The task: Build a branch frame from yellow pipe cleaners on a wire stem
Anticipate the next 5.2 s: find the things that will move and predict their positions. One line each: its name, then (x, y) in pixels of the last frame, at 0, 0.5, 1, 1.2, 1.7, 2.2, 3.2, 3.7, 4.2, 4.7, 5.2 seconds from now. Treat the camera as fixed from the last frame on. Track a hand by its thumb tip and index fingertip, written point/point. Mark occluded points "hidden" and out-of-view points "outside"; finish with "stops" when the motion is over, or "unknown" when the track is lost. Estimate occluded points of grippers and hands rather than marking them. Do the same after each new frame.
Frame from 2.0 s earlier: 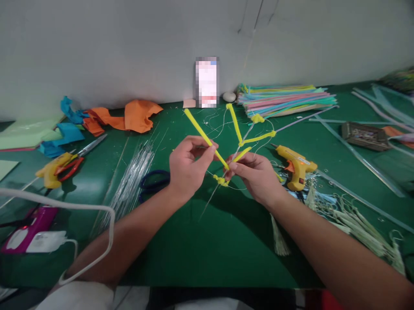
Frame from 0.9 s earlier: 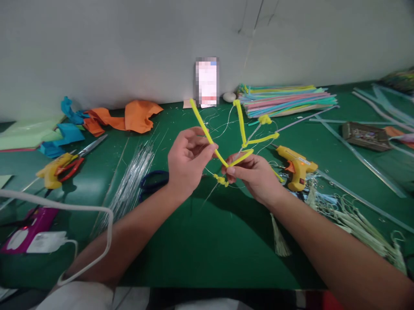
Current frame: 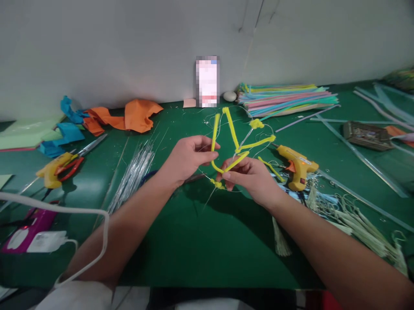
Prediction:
wire frame with yellow pipe cleaner branches: (237, 152) (240, 148) (234, 149) (233, 148) (237, 149) (235, 148) (236, 150) (232, 150) (237, 148) (234, 151) (227, 156)
long yellow pipe cleaner: (223, 171) (225, 166) (223, 167) (222, 166) (224, 166) (223, 166) (224, 167) (225, 165) (228, 162) (227, 166) (223, 171)
left hand: (219, 156)/(221, 150) (211, 131)/(216, 137) (209, 135)/(212, 141) (209, 134)/(210, 136) (214, 140)/(214, 139) (215, 146)/(215, 139) (218, 144)/(215, 141) (215, 144)/(211, 150) (223, 155)/(220, 154) (221, 157)/(217, 156) (215, 159)/(213, 155)
right hand: (221, 175)/(222, 172) (224, 170)/(225, 167) (220, 173)/(221, 170) (219, 172)/(220, 172) (221, 171)/(223, 171) (221, 169)/(221, 174) (221, 170)/(222, 174) (221, 167)/(225, 174) (224, 165)/(228, 170) (222, 168)/(228, 173) (220, 168)/(225, 176)

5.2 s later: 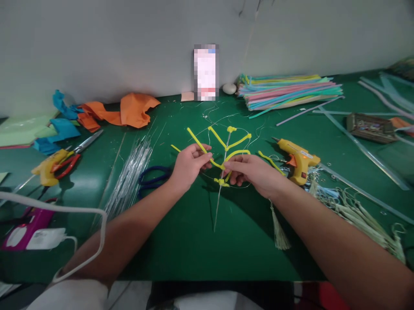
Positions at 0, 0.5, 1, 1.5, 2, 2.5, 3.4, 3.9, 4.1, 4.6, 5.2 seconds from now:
wire frame with yellow pipe cleaner branches: (226, 151) (216, 152) (217, 153) (217, 152) (219, 152) (224, 153) stops
long yellow pipe cleaner: (223, 166) (214, 164) (215, 164) (215, 163) (217, 164) (221, 165) stops
left hand: (213, 154)/(212, 150) (204, 152)/(201, 142) (204, 154)/(202, 143) (203, 152)/(201, 142) (204, 153)/(201, 142) (209, 154)/(206, 142) (214, 153)/(210, 146) (224, 164)/(221, 161) (222, 163)/(220, 162) (224, 166)/(219, 164) (225, 165)/(219, 163)
right hand: (219, 163)/(224, 172) (237, 167)/(229, 165) (241, 165)/(232, 169) (242, 174)/(239, 173) (243, 153)/(239, 151) (219, 170)/(224, 183) (220, 165)/(221, 173) (225, 163)/(224, 173) (228, 160)/(225, 165) (231, 161)/(231, 161) (243, 149)/(238, 147)

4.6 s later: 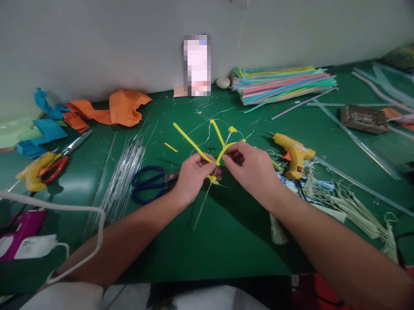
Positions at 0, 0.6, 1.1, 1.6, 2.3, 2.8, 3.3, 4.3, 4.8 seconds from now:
wire frame with yellow pipe cleaner branches: (223, 148) (221, 148) (227, 148) (215, 140) (212, 135) (211, 136) (211, 132) (204, 130) (211, 132)
long yellow pipe cleaner: (217, 161) (217, 160) (217, 160) (208, 154) (205, 149) (205, 151) (205, 148) (205, 147) (209, 150)
left hand: (218, 164)/(214, 161) (219, 162)/(214, 160) (223, 163)/(218, 166) (210, 156)/(209, 159) (208, 152)/(205, 155) (210, 148)/(203, 159) (207, 145)/(208, 151) (206, 143)/(199, 155) (211, 147)/(204, 157)
right hand: (226, 158)/(226, 157) (237, 145)/(233, 143) (236, 148)/(230, 149) (223, 164)/(222, 164) (233, 157)/(232, 163) (234, 156)/(232, 162) (234, 153)/(233, 159) (240, 147)/(241, 148) (232, 145)/(233, 150)

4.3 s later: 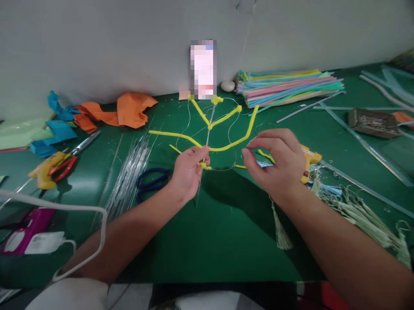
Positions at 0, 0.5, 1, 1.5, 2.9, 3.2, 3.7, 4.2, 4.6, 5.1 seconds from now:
wire frame with yellow pipe cleaner branches: (210, 133) (216, 134) (218, 136) (216, 135) (222, 137) (225, 138) (214, 135) (219, 135) (227, 136) (242, 129)
long yellow pipe cleaner: (210, 149) (214, 152) (216, 155) (215, 153) (220, 156) (222, 157) (211, 152) (215, 156) (219, 158) (232, 155)
left hand: (211, 145)/(204, 157) (216, 149)/(209, 159) (217, 151)/(209, 160) (217, 150)/(209, 160) (221, 153)/(213, 164) (219, 152)/(219, 162) (213, 151)/(213, 153) (217, 154)/(216, 155) (224, 159)/(223, 161) (207, 161)/(206, 146)
right hand: (245, 150)/(247, 151) (237, 147)/(238, 153) (252, 137)/(244, 141) (234, 150)/(233, 151) (221, 165)/(225, 157) (221, 162)/(224, 161) (244, 148)/(251, 150) (224, 167)/(217, 165) (219, 159)/(220, 170) (236, 149)/(241, 163)

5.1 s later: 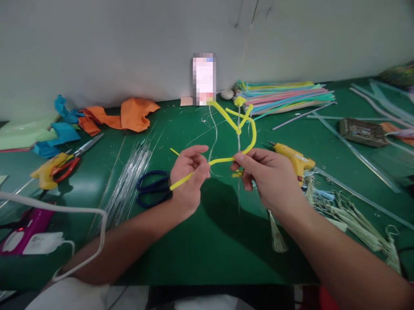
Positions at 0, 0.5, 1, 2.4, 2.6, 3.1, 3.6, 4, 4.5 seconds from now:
left hand: (206, 164)/(206, 150) (193, 155)/(205, 153) (212, 180)/(218, 163) (217, 164)/(221, 160) (216, 161)/(219, 158) (187, 125)/(187, 130) (217, 156)/(211, 147) (202, 137)/(205, 140) (212, 139)/(210, 144)

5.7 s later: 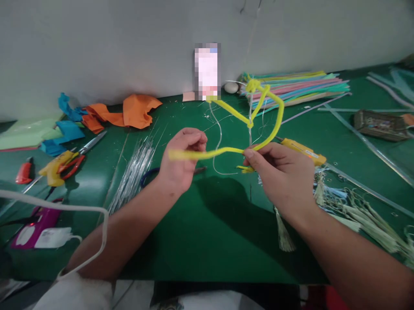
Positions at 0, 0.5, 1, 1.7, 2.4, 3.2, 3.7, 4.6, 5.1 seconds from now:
wire frame with yellow pipe cleaner branches: (250, 128) (251, 127) (245, 131) (244, 130) (224, 151) stops
long yellow pipe cleaner: (241, 152) (243, 148) (240, 152) (241, 150) (228, 164) (214, 164) (207, 169) (211, 160) (211, 165)
blue-handled scissors: (151, 179) (151, 179) (151, 179) (151, 179) (171, 181) (168, 174) (176, 179) (170, 171) (165, 168)
left hand: (203, 136)/(198, 142) (220, 148)/(219, 146) (209, 131)/(212, 143) (216, 147)/(211, 133) (163, 189)/(163, 184) (164, 183)/(160, 175) (176, 191)/(173, 184) (167, 190)/(176, 190) (174, 184)/(176, 181)
right hand: (246, 152)/(246, 162) (249, 150)/(248, 161) (244, 153)/(246, 165) (244, 150)/(246, 160) (232, 164)/(241, 170) (218, 164)/(218, 162) (213, 167)/(211, 170) (215, 160)/(214, 162) (214, 164)/(210, 161)

